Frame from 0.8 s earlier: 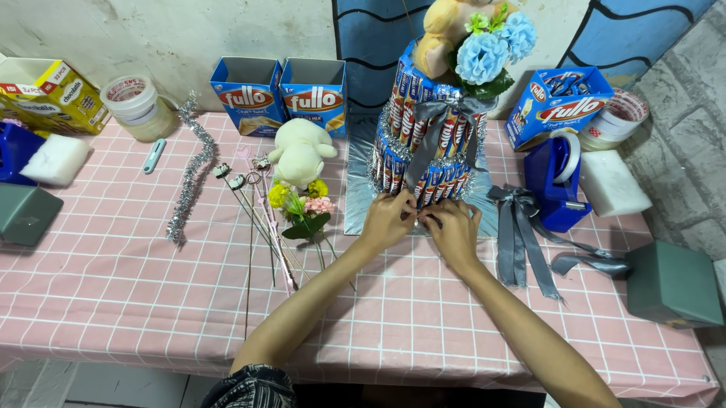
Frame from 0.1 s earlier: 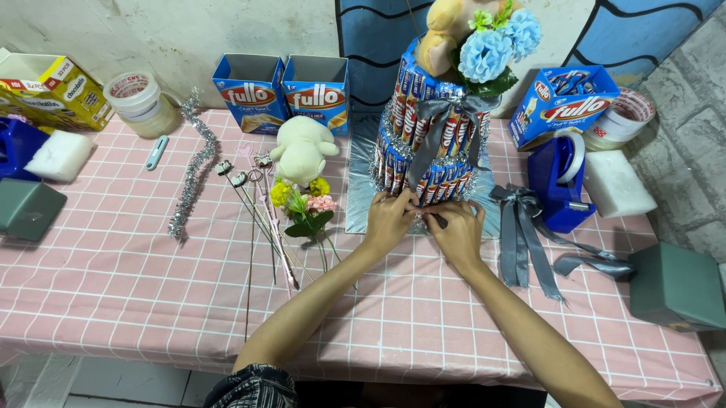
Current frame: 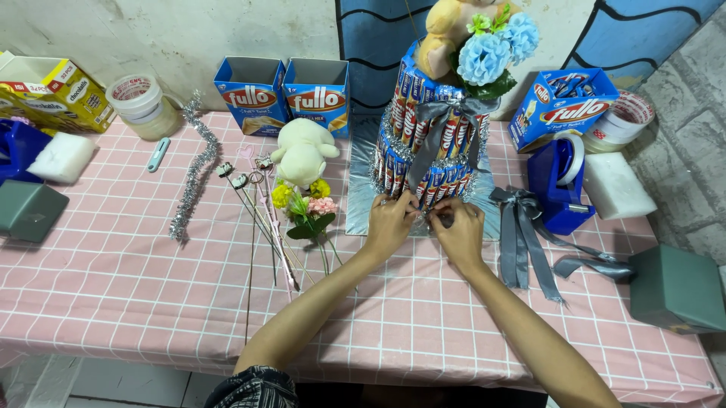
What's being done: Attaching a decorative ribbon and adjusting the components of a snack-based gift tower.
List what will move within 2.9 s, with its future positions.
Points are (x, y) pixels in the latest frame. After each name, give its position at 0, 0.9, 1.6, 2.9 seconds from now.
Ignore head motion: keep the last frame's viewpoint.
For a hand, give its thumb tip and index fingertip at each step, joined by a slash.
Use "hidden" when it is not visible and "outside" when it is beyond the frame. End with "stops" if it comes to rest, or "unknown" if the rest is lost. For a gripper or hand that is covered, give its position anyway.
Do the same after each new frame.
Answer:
silver tinsel garland: (429, 211) (424, 208) (424, 208) (414, 209)
left hand: (418, 215)/(415, 207) (422, 212)/(407, 202) (418, 208)/(385, 172) (405, 214)/(406, 208)
right hand: (430, 216)/(434, 210) (430, 213)/(436, 210) (431, 214)/(436, 210) (428, 218)/(422, 202)

